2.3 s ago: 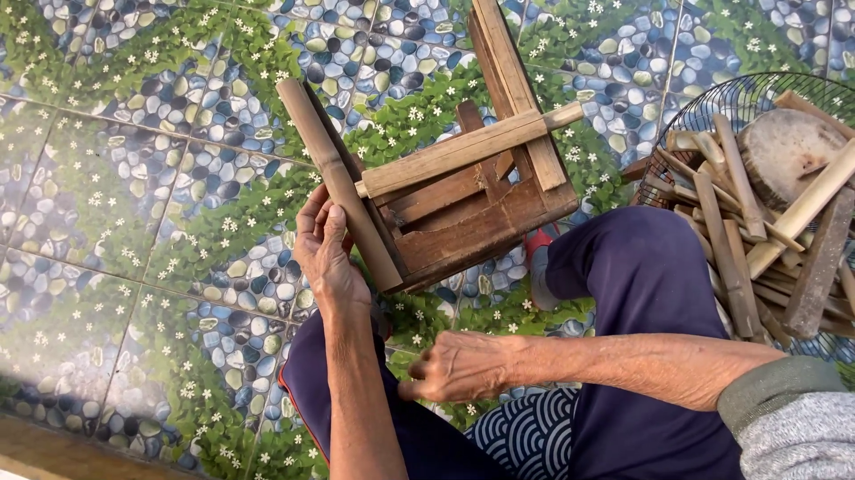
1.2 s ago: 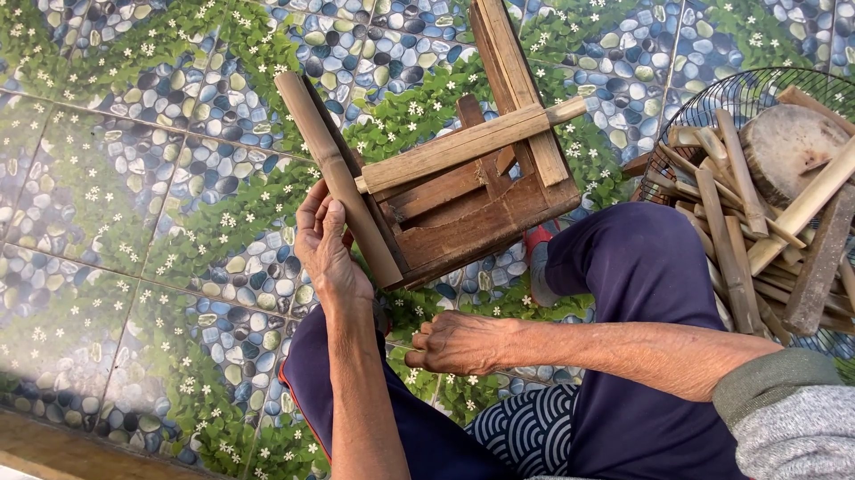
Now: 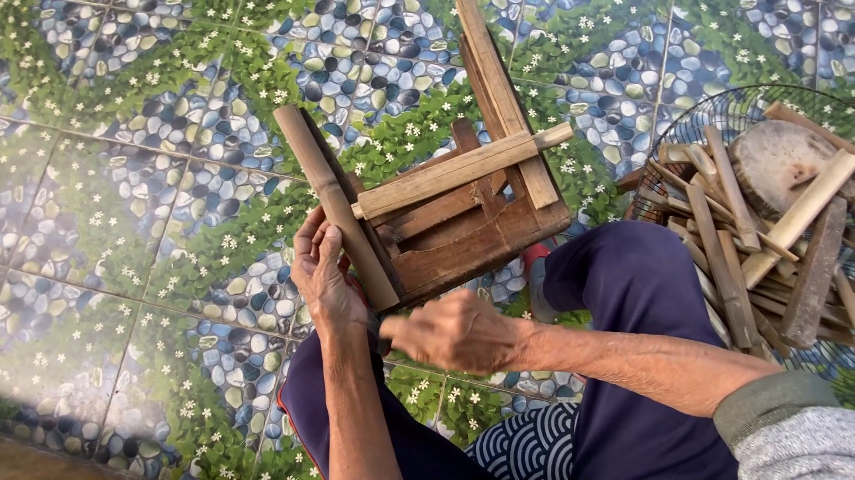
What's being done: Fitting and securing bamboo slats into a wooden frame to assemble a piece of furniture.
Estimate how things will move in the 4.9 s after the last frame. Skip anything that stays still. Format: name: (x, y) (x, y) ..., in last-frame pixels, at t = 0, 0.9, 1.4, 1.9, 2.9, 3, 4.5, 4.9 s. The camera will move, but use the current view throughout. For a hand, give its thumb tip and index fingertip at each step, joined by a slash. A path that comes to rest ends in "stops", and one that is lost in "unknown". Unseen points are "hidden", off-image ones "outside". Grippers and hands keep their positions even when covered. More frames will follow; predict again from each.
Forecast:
thin flat tan bamboo strip: (716, 265) (716, 265) (716, 265) (716, 265) (716, 265) (716, 265) (716, 265) (742, 272)
right hand: (399, 333)/(398, 334) (435, 372)/(429, 369) (435, 368)/(429, 367) (436, 363)/(429, 362) (430, 356)/(443, 362) (432, 359)/(442, 365) (698, 169)/(701, 183) (701, 182)/(698, 184)

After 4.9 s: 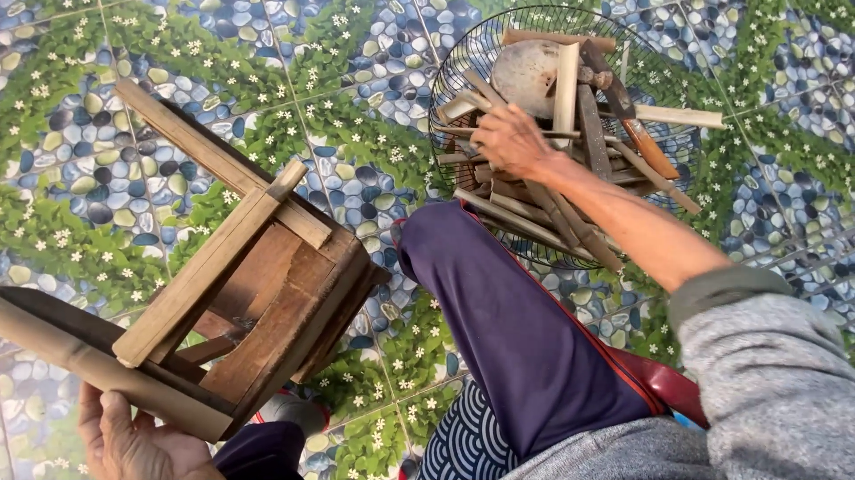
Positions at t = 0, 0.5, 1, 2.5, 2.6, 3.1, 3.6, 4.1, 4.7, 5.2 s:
wide brown bamboo slat with a node: (104, 369) (110, 370) (41, 407) outside (3, 405) outside outside (14, 454) (49, 420) (56, 418)
short wide flat bamboo slat: (196, 277) (196, 277) (196, 277) (196, 277) (196, 277) (196, 277) (196, 277) (196, 277) (150, 283) (151, 293)
narrow pale bamboo stick: (214, 261) (214, 261) (214, 261) (214, 261) (214, 261) (214, 261) (214, 261) (214, 261) (175, 263) (181, 270)
thin flat tan bamboo strip: (541, 197) (665, 63) (203, 384) (75, 431) (77, 429) (21, 471) hidden hidden hidden hidden
left hand: (114, 398)/(89, 379) (115, 399)/(92, 373) outside/(73, 419) (65, 426)/(67, 395) (66, 425)/(70, 393) (25, 464)/(25, 422) outside/(6, 433) (48, 445)/(9, 429) (68, 413)/(30, 407) (59, 422)/(39, 398)
right hand: (472, 141)/(473, 142) (786, 19)/(780, 8) (316, 407)/(322, 439) (145, 418)/(96, 392) (146, 417)/(100, 389) outside/(77, 433) outside/(76, 470) (156, 444)/(95, 417) (172, 300)/(128, 273) (182, 289)/(134, 292)

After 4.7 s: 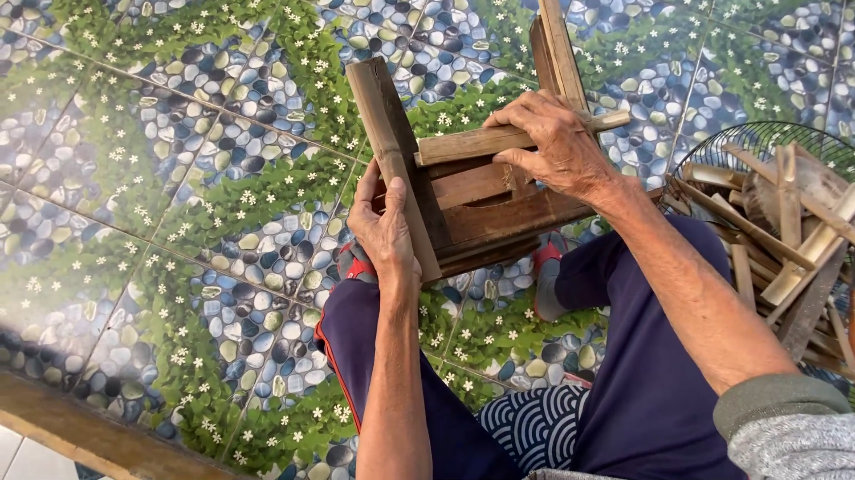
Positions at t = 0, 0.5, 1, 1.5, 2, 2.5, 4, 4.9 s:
short wide flat bamboo slat: (500, 139) (496, 145) (492, 154) (485, 159) (484, 156) (511, 180) (502, 187) (515, 222)
narrow pale bamboo stick: (522, 139) (525, 145) (522, 155) (510, 161) (509, 159) (540, 180) (514, 150) (514, 150)
right hand: (494, 159)/(492, 124) (505, 157)/(488, 136) (503, 157)/(485, 145) (487, 170)/(483, 147) (486, 168)/(481, 146) (516, 189)/(508, 173) (506, 194)/(496, 173) (503, 234)/(500, 214)

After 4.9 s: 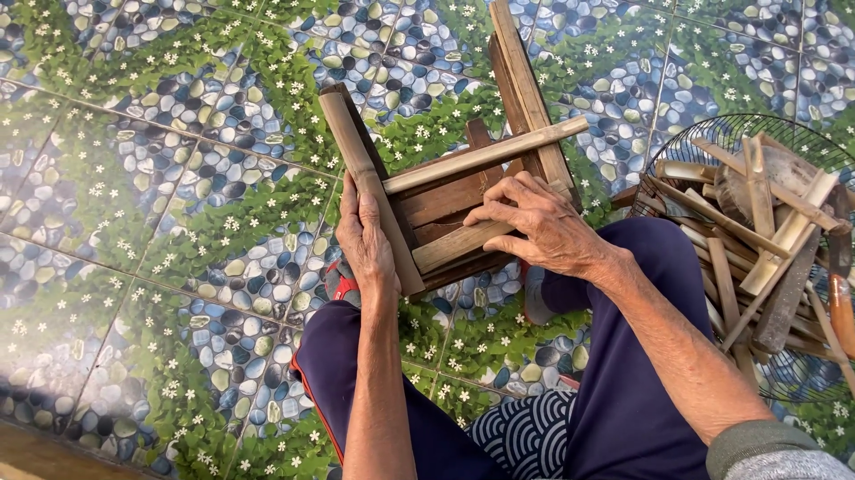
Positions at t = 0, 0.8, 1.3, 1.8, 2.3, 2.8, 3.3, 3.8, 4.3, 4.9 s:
wide brown bamboo slat with a node: (370, 192) (369, 204) (368, 202) (368, 211) (367, 214) (368, 211) (363, 205) (360, 207) (355, 206) (331, 213)
narrow pale bamboo stick: (485, 156) (479, 167) (478, 166) (473, 178) (475, 178) (479, 174) (481, 166) (480, 168) (480, 166) (492, 158)
left hand: (368, 190)/(346, 165) (372, 198)/(353, 172) (366, 200)/(349, 178) (353, 201)/(346, 181) (349, 205)/(338, 187) (411, 223)/(333, 186) (388, 224)/(336, 180) (392, 216)/(336, 183) (381, 220)/(342, 186) (354, 222)/(322, 183)
right hand: (482, 243)/(477, 222) (529, 152)/(533, 122) (601, 111)/(588, 111) (572, 126)/(560, 127) (563, 126)/(552, 127) (570, 123)/(554, 125) (571, 117)/(556, 121) (570, 116)/(554, 121) (572, 115)/(557, 119) (602, 103)/(602, 93)

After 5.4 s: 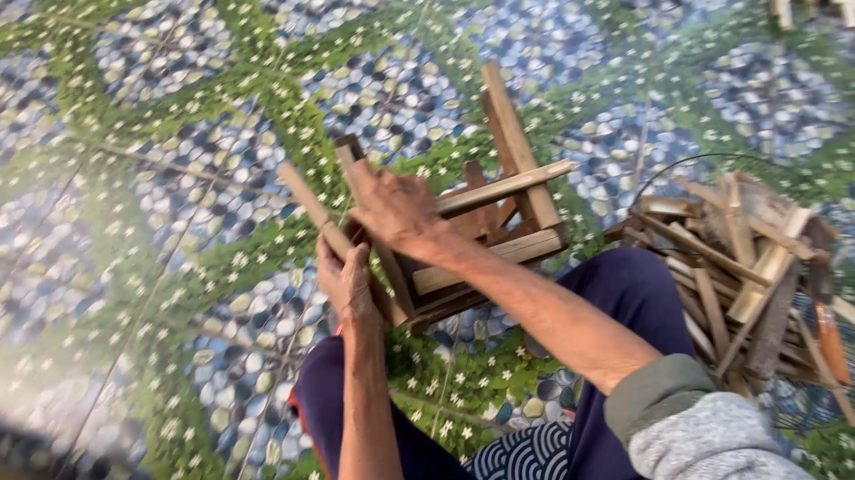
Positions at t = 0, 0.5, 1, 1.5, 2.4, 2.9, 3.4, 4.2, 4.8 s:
wide brown bamboo slat with a node: (339, 241) (340, 244) (351, 236) stops
narrow pale bamboo stick: (484, 195) (484, 195) (484, 195) (453, 202) stops
thin flat tan bamboo strip: (378, 243) (374, 231) (497, 218) (557, 211) (579, 212) (565, 211) stops
left hand: (366, 246)/(331, 222) (362, 251)/(328, 227) (375, 253)/(348, 217) (379, 241)/(333, 205) (371, 243)/(327, 209) stops
right hand: (348, 208)/(352, 184) (354, 201)/(352, 176) (459, 181)/(488, 86) (538, 170)/(521, 146) (568, 162)/(558, 156) (543, 169)/(540, 171) (542, 170)/(541, 175) (541, 168)/(538, 172) (539, 168)/(535, 172)

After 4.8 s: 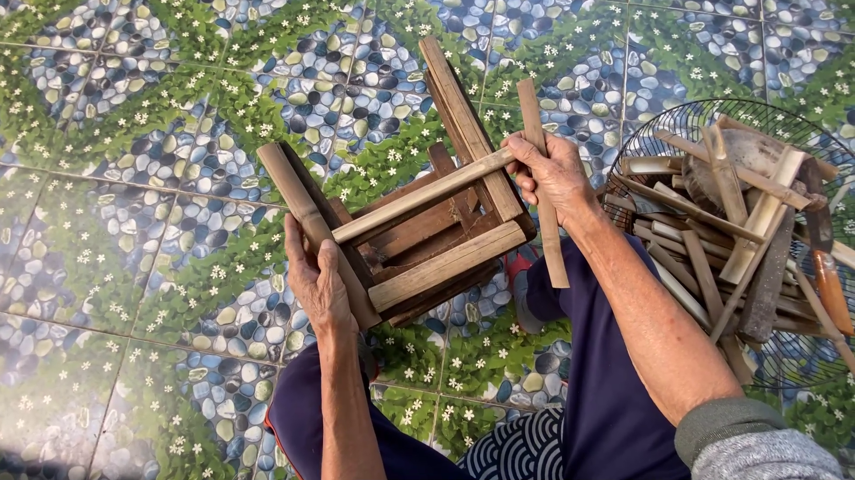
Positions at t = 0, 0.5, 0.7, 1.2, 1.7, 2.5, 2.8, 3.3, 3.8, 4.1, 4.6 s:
thin flat tan bamboo strip: (542, 184) (545, 208) (540, 213) (538, 217) (544, 218) (546, 218) (545, 217) (544, 217) (556, 196) (481, 189) (433, 191)
left hand: (327, 240)/(287, 216) (326, 234)/(281, 213) (328, 232)/(284, 213) (326, 230)/(283, 211) (346, 229)/(310, 202) (347, 232)/(338, 215) (351, 234)/(341, 215) (348, 231)/(337, 215) (344, 230)/(336, 212) (334, 233)/(334, 209) (312, 240)/(318, 216)
right hand: (515, 140)/(512, 143) (487, 182)/(522, 143) (480, 193)/(523, 144) (494, 198)/(525, 150) (498, 198)/(529, 149) (497, 199)/(522, 147) (498, 198)/(522, 147) (498, 196)/(524, 148) (522, 151)/(531, 126) (426, 187)/(402, 160) (383, 223)/(366, 205)

